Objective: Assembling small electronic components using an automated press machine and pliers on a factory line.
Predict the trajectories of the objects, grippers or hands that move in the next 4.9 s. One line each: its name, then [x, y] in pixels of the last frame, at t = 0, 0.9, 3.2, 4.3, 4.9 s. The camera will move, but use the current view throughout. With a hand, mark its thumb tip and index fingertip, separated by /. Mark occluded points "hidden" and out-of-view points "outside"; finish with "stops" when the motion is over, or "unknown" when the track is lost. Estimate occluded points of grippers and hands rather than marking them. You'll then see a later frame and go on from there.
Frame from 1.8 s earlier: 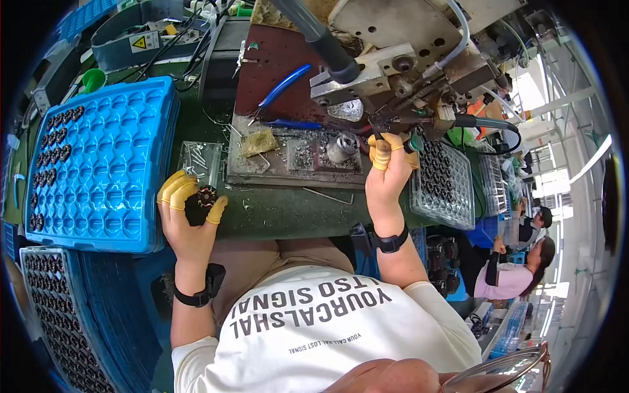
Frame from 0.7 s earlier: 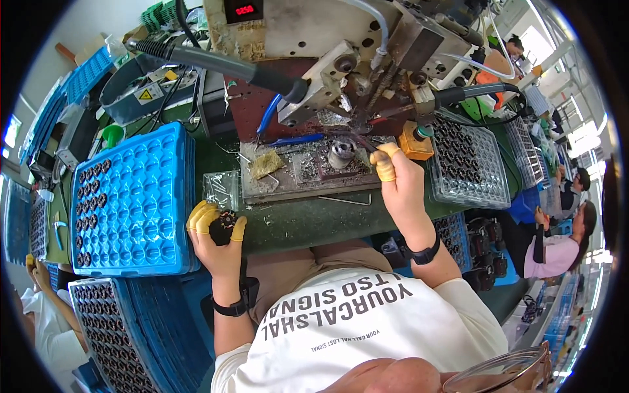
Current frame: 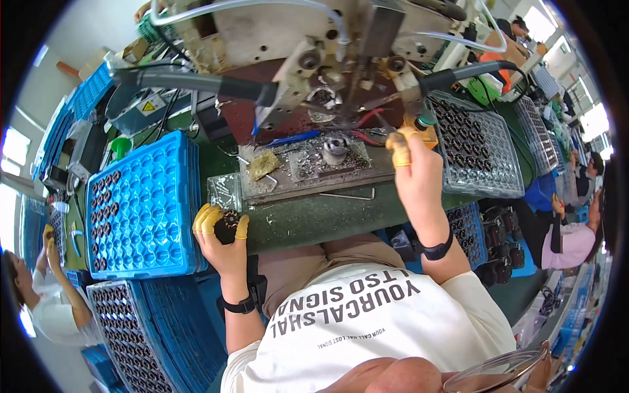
metal tweezers: [387, 127] [366, 127] [390, 128] [378, 132] [379, 163]
right hand: [392, 138]/[394, 135] [372, 141]/[372, 135] [394, 135]/[391, 129] [385, 129]/[384, 121] [377, 118]/[377, 113]

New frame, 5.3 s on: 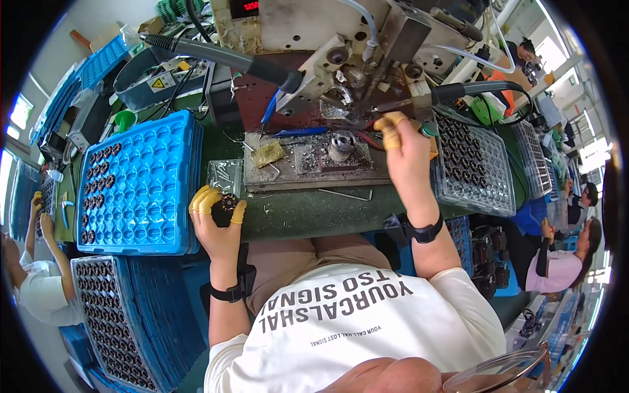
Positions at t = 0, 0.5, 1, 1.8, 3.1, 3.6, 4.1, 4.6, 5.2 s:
metal tweezers: [378, 185] [377, 205] [380, 203] [384, 131] [402, 129] [368, 203] [362, 204] stops
round black electronic component: [228, 202] [244, 183] [251, 180] [233, 193] [231, 194] [321, 145] [331, 143] [337, 144] [339, 142]
left hand: [242, 202]/[220, 195] [258, 190]/[232, 170] [266, 186]/[243, 172] [247, 195]/[224, 185] [245, 196]/[219, 184] [327, 160]/[310, 133] [343, 157]/[319, 130] [348, 158]/[328, 133] [345, 163]/[326, 127]
right hand: [385, 127]/[383, 119] [385, 209]/[387, 196] [389, 206]/[387, 195] [393, 146]/[398, 136] [408, 145]/[412, 139] [365, 207]/[363, 191] [363, 208]/[358, 193] [363, 208]/[358, 193] [433, 154]/[439, 135]

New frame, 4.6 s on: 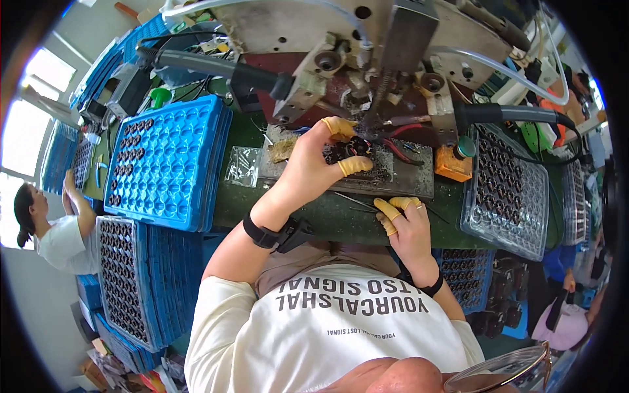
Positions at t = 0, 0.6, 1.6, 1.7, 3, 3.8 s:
round black electronic component: [118, 200] [118, 200] [125, 181] [125, 180] [176, 139] [192, 152]
left hand: [368, 165]/[352, 135] [364, 170]/[349, 128] [130, 187]/[127, 180] [130, 186]/[128, 179] [183, 151]/[176, 128] [197, 155]/[185, 147]
right hand: [381, 218]/[379, 201] [466, 176]/[477, 156] [438, 193]/[444, 176] [433, 196]/[438, 179] [419, 197]/[421, 182] [419, 198]/[421, 182]

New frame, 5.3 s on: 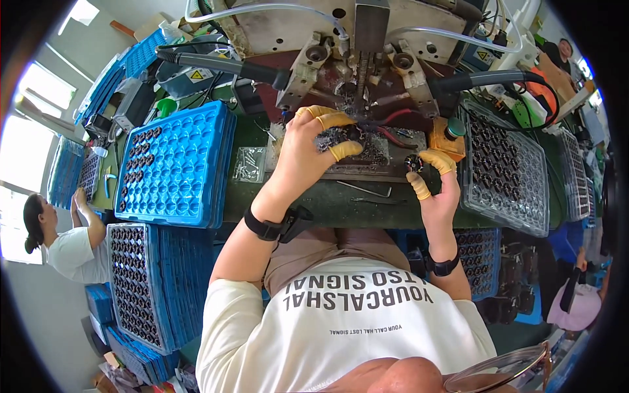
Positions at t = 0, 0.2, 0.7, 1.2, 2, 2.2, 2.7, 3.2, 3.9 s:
round black electronic component: [414, 163] [415, 164] [422, 167] [438, 145] [445, 150] [441, 147] [519, 183] [523, 202] [517, 195]
round black electronic component: [124, 206] [124, 206] [124, 206] [124, 206] [124, 206] [117, 209] [108, 213] [110, 185] [189, 163]
left hand: [356, 150]/[348, 120] [356, 149]/[347, 122] [355, 148]/[344, 125] [358, 148]/[358, 127] [258, 159]/[249, 135] [143, 195]/[143, 190] [111, 216]/[106, 214] [117, 183]/[112, 176] [198, 165]/[188, 153]
right hand: [406, 174]/[423, 156] [407, 174]/[424, 156] [413, 176]/[430, 159] [432, 152]/[447, 137] [436, 151]/[449, 137] [437, 152]/[448, 138] [511, 183]/[522, 177] [520, 197]/[527, 196] [496, 178]/[503, 172]

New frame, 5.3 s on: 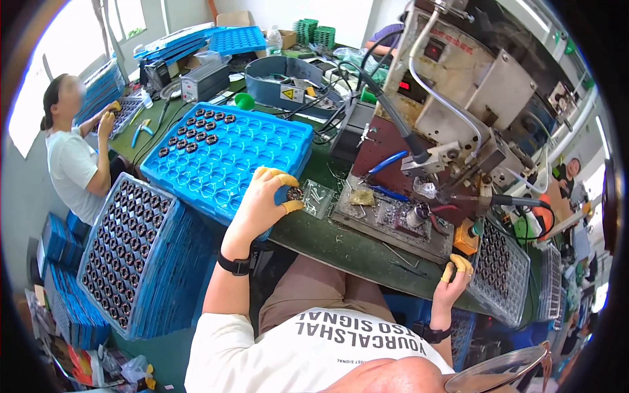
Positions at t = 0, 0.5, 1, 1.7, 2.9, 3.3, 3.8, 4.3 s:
round black electronic component: [421, 211] [421, 211] [434, 217] [459, 245] [471, 234] [467, 239] [499, 264] [512, 286]
round black electronic component: [294, 195] [299, 191] [313, 190] [415, 206] [420, 209] stops
round black electronic component: [163, 152] [163, 152] [163, 152] [163, 152] [163, 152] [163, 152] [158, 140] [154, 130]
left hand: [297, 205]/[295, 185] [288, 201]/[287, 182] [303, 199]/[302, 180] [407, 216]/[407, 193] [398, 226]/[406, 191] [304, 189]/[307, 177] [160, 148]/[154, 145] [147, 138]/[143, 128]
right hand: [451, 262]/[454, 256] [421, 221]/[436, 206] [423, 225]/[437, 212] [455, 255]/[455, 234] [464, 237]/[474, 229] [463, 241]/[473, 232] [492, 264]/[500, 253] [506, 279]/[511, 275]

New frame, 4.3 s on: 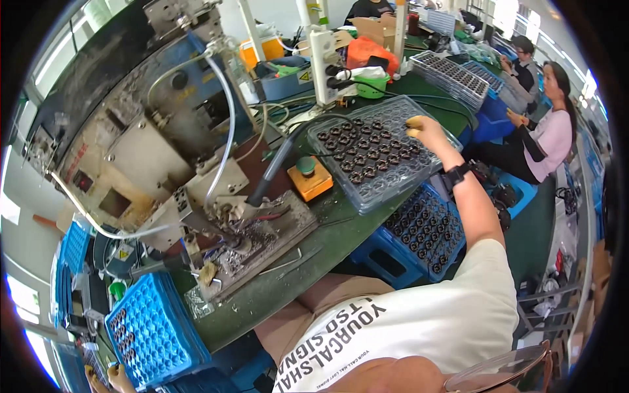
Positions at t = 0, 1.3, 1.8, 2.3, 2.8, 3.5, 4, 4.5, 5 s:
round black electronic component: [411, 129] [388, 129] stops
round black electronic component: [232, 241] [232, 241] [232, 241] [232, 241] [232, 241] [230, 239] [249, 231] [325, 196] [321, 196]
round black electronic component: [114, 367] [162, 327] [163, 325] [165, 326] stops
left hand: [119, 374]/[111, 372] [171, 325]/[158, 322] [171, 323]/[159, 320] [173, 325]/[159, 322] [178, 325]/[163, 321] stops
right hand: [399, 131]/[400, 122] [318, 220]/[313, 213] [317, 221]/[311, 214] [318, 222]/[314, 216] [311, 219]/[306, 213] [236, 249]/[234, 227] [257, 246]/[248, 218] [329, 206]/[326, 182] [327, 204]/[326, 182]

